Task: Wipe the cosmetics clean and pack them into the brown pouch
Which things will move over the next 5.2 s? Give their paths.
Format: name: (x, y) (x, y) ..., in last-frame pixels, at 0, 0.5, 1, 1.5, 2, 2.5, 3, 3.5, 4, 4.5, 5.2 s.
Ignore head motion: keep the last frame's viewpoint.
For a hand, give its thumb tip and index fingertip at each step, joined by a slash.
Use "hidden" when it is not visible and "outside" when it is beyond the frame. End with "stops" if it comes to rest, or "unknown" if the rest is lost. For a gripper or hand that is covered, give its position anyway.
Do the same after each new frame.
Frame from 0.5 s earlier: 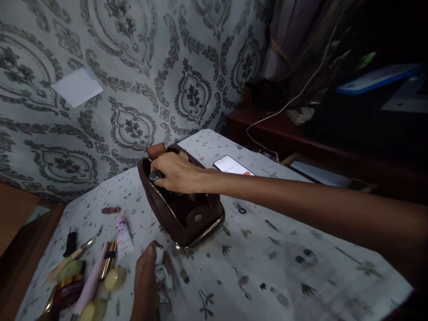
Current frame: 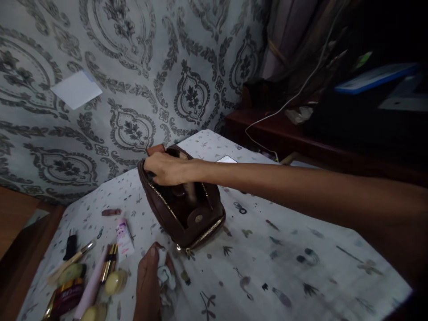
long beige cosmetic tube: (190, 190) (190, 190) (190, 190) (190, 190) (190, 190) (190, 190) (190, 190) (190, 190) (183, 184) (185, 182) (166, 194)
left hand: (156, 242)/(166, 265) (157, 242)/(165, 260) (158, 241)/(164, 256) (159, 241)/(163, 257) (159, 241)/(166, 259) (158, 242)/(168, 255) (156, 242)/(168, 259) stops
right hand: (157, 178)/(154, 180) (160, 181)/(153, 180) (163, 180)/(153, 185) (161, 178)/(154, 184) (164, 180)/(151, 180) (162, 180)/(150, 173) (160, 176)/(151, 177) (161, 175)/(152, 168) (176, 160)/(177, 159) (187, 169)/(186, 171) (171, 190)/(170, 195)

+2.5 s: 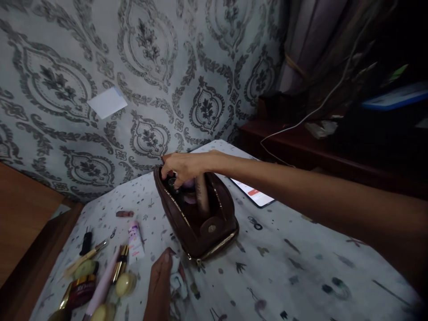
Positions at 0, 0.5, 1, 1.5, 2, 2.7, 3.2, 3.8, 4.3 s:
long beige cosmetic tube: (202, 193) (202, 193) (202, 193) (200, 191) (200, 191) (183, 202) (181, 197) (174, 185) (172, 186)
right hand: (177, 187)/(165, 180) (174, 183)/(166, 183) (176, 182)/(167, 175) (191, 169)/(192, 167) (202, 178)/(200, 180) (187, 198)/(186, 202) (181, 191)/(172, 190) (177, 188)/(167, 181) (174, 190)/(176, 188)

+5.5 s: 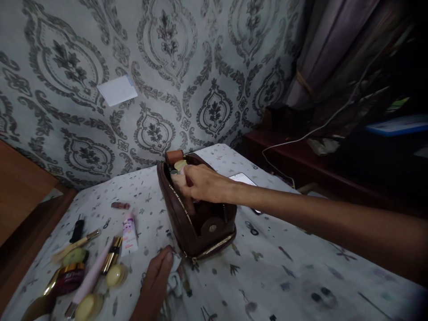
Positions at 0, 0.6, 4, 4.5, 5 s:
white wipe: (175, 276) (175, 274) hidden hidden (147, 264)
left hand: (173, 247)/(177, 271) (174, 248)/(176, 269) (167, 194)/(162, 179) (160, 205)/(156, 191) (147, 237)/(150, 225)

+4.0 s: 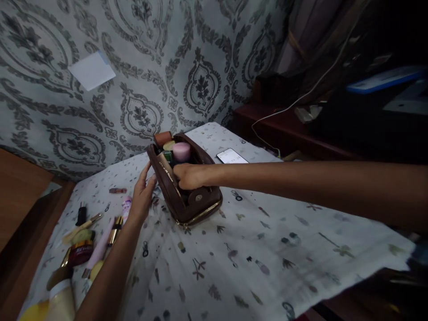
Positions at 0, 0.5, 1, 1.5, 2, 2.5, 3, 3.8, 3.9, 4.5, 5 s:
white wipe: hidden hidden (144, 232) (145, 240) (146, 240) (148, 242) (151, 236) (121, 255) (122, 256) hidden hidden
left hand: (156, 173)/(152, 160) (150, 183)/(147, 172) (141, 210)/(145, 202) (142, 220)/(147, 214) (143, 220)/(148, 214) (145, 218)/(149, 214) (150, 218)/(152, 215) (130, 239)/(139, 241) (117, 239)/(131, 244) (113, 194)/(114, 189) (119, 194)/(118, 192)

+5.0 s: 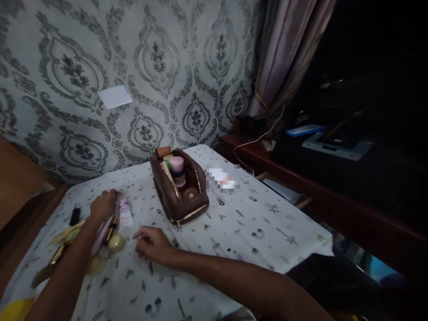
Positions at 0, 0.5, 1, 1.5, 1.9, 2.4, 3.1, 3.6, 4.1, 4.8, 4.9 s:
white wipe: hidden hidden (113, 237) (120, 241) (113, 244) (126, 234) (122, 235) (118, 238) (123, 233) (116, 242) (118, 242)
small pink-brown lip gloss: (117, 193) (140, 216) (134, 220) (137, 230) (130, 232) (139, 232) (135, 235) (133, 237) (137, 232) (131, 235) (132, 232)
left hand: (118, 196)/(116, 194) (133, 223)/(136, 214) (110, 228)/(114, 223) (122, 230)/(122, 220) (110, 229)/(116, 225) (132, 232)/(124, 217) (126, 232)/(125, 219) (124, 231)/(126, 227) (128, 232)/(129, 218) (117, 228)/(126, 222) (116, 229)/(127, 220)
right hand: (138, 245)/(132, 241) (140, 218)/(141, 213) (135, 225)/(136, 218) (128, 242)/(128, 227) (127, 242)/(130, 232) (131, 232)/(135, 231) (129, 239)/(130, 232) (127, 241)/(128, 238) (132, 236)/(133, 225) (127, 245)/(128, 230) (129, 241)/(129, 228)

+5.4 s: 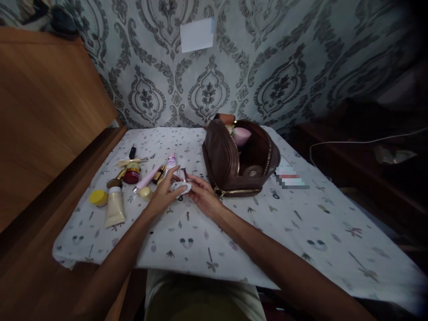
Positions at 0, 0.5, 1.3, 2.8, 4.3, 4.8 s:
white wipe: (181, 187) (175, 181) (178, 186) hidden hidden hidden
small pink-brown lip gloss: (184, 177) (181, 185) (184, 181) (267, 112) hidden hidden
left hand: (185, 185)/(180, 167) (174, 176)/(177, 177) (181, 181)/(181, 173) (240, 130)/(248, 138) (235, 131)/(243, 138) (240, 132)/(245, 139)
right hand: (187, 183)/(186, 176) (180, 190)/(179, 183) (187, 184)/(183, 183) (268, 116)/(265, 110) (244, 123)/(243, 121) (262, 128)/(257, 127)

